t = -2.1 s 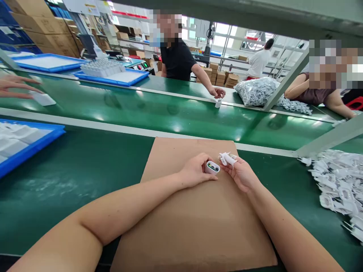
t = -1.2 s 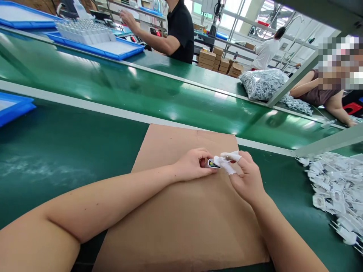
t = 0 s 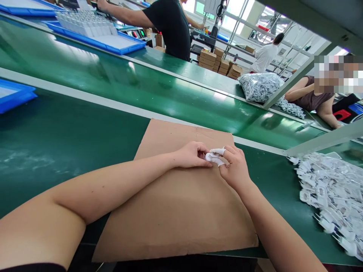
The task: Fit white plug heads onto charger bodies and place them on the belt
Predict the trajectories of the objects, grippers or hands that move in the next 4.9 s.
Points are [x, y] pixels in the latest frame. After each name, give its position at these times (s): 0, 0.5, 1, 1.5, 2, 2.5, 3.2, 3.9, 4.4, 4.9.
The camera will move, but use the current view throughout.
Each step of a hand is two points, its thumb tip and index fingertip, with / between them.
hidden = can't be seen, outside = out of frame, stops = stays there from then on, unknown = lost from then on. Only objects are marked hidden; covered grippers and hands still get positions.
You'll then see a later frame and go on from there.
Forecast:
white charger body: [208, 158] [216, 153] [215, 162] [214, 162] [233, 168] [250, 177] [290, 197] [216, 120] [217, 108] [217, 108]
white two-pin plug head: [210, 156] [217, 159] [218, 174] [216, 171] [229, 173] [249, 182] [298, 196] [217, 115] [222, 100] [222, 100]
left hand: [213, 167]/[209, 161] [211, 162]/[222, 155] [206, 166]/[219, 152] [211, 170]/[221, 161] [221, 165]/[217, 172] [214, 168]/[216, 175] [218, 171]/[212, 163] [198, 116]/[188, 109] [222, 151]/[223, 143] [224, 159]/[233, 156]
right hand: [220, 161]/[213, 158] [223, 163]/[220, 153] [226, 172]/[227, 161] [227, 172]/[220, 163] [224, 177]/[215, 165] [217, 176]/[213, 172] [210, 168]/[209, 161] [212, 162]/[211, 151] [228, 155]/[233, 141] [227, 157]/[227, 142]

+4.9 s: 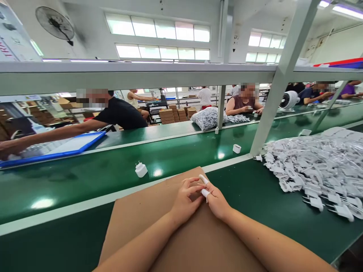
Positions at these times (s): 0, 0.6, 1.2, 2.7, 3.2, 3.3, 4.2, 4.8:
white charger body: [237, 149] [237, 149] [237, 149] [203, 158] [202, 197] [204, 197] [204, 200] [205, 196]
white two-pin plug head: hidden hidden hidden [225, 173] [222, 188] [216, 190] [202, 200] [202, 204]
left hand: [200, 194]/[205, 187] [198, 193]/[197, 178] [200, 194]/[200, 184] [203, 163]/[204, 159] [208, 205]/[205, 199] [211, 207]/[206, 198] [211, 205]/[204, 205] [201, 199]/[203, 188]
right hand: [200, 191]/[196, 176] [201, 185]/[198, 175] [268, 173]/[274, 169] [221, 174]/[221, 171] [215, 185]/[215, 178] [212, 190]/[212, 182] [214, 196]/[203, 195] [210, 198]/[200, 191]

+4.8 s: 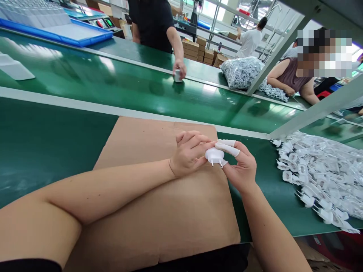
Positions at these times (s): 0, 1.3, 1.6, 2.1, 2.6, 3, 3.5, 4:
white charger body: [213, 152] [212, 160] [216, 157] [208, 138] [173, 108] [160, 105] stops
white two-pin plug head: [214, 157] [219, 151] [218, 148] [206, 129] [172, 102] [159, 98] stops
left hand: [210, 152]/[215, 144] [217, 166]/[213, 151] [212, 157]/[214, 144] [210, 131]/[200, 132] [177, 108]/[166, 102] [209, 136]/[208, 127] [207, 143]/[210, 138] [206, 142]/[209, 139]
right hand: [221, 156]/[216, 145] [213, 159]/[220, 155] [215, 155]/[217, 151] [210, 146]/[209, 143] [211, 149]/[208, 142] [233, 143]/[229, 133] [263, 154]/[266, 152] [266, 149]/[266, 143]

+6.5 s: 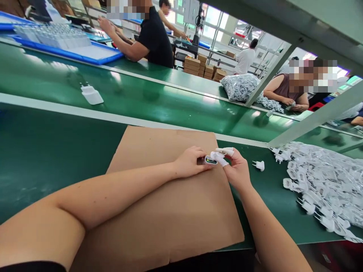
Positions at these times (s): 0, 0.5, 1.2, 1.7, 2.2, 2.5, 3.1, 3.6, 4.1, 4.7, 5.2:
white charger body: [210, 160] [208, 162] [207, 161] [212, 160] [212, 165] [210, 168] [210, 166] [208, 167] [207, 166] [208, 165] [212, 162]
white two-pin plug head: [215, 156] [208, 159] [209, 158] [214, 158] [209, 165] [207, 165] [209, 161] [210, 168] [208, 160] [209, 168] [214, 157]
left hand: [212, 168]/[208, 163] [212, 167]/[208, 163] [212, 167]/[208, 163] [209, 163]/[214, 156] [209, 156]/[210, 163] [204, 150]/[209, 162] [214, 172]/[213, 161] [210, 177]/[214, 165] [206, 167]/[213, 161] [205, 176]/[215, 162] [209, 154]/[215, 155]
right hand: [216, 156]/[215, 151] [215, 159]/[210, 154] [217, 162]/[211, 159] [214, 164]/[213, 154] [218, 166]/[211, 157] [215, 170]/[211, 159] [214, 170]/[223, 151] [216, 173]/[227, 159] [213, 170]/[217, 163] [214, 172]/[225, 168] [216, 166]/[223, 154]

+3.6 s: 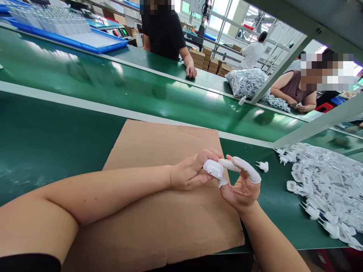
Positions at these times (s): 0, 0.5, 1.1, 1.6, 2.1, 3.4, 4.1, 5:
white charger body: [210, 166] [212, 165] [214, 166] [227, 164] [223, 164] [298, 188] [192, 117] [163, 95]
white two-pin plug head: [214, 171] [213, 162] [214, 172] [227, 160] [225, 176] hidden [192, 112] [163, 84]
white two-pin plug head: [263, 166] [263, 166] [263, 166] [263, 166] [263, 166] [263, 166] [261, 159] [231, 154]
left hand: [212, 178]/[217, 165] [208, 167]/[216, 160] [207, 177]/[219, 163] [212, 154]/[218, 154] [213, 166]/[222, 148] [218, 156]/[212, 152] [182, 112]/[174, 109] [218, 171]/[219, 155]
right hand: [218, 174]/[232, 160] [216, 170]/[221, 164] [216, 172]/[229, 170] [219, 166]/[227, 154] [217, 168]/[227, 155] [225, 156]/[232, 144] [249, 161]/[251, 155] [227, 154]/[227, 151]

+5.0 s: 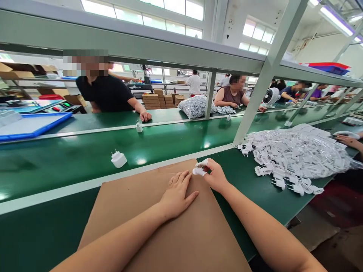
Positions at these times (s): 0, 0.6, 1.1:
white two-pin plug head: [197, 171] [191, 176] [191, 176]
left hand: [196, 191]/[193, 175] [187, 180]/[190, 177] [188, 178]/[190, 180]
right hand: [196, 171]/[196, 169] [189, 181]/[190, 173] [189, 180]/[190, 174]

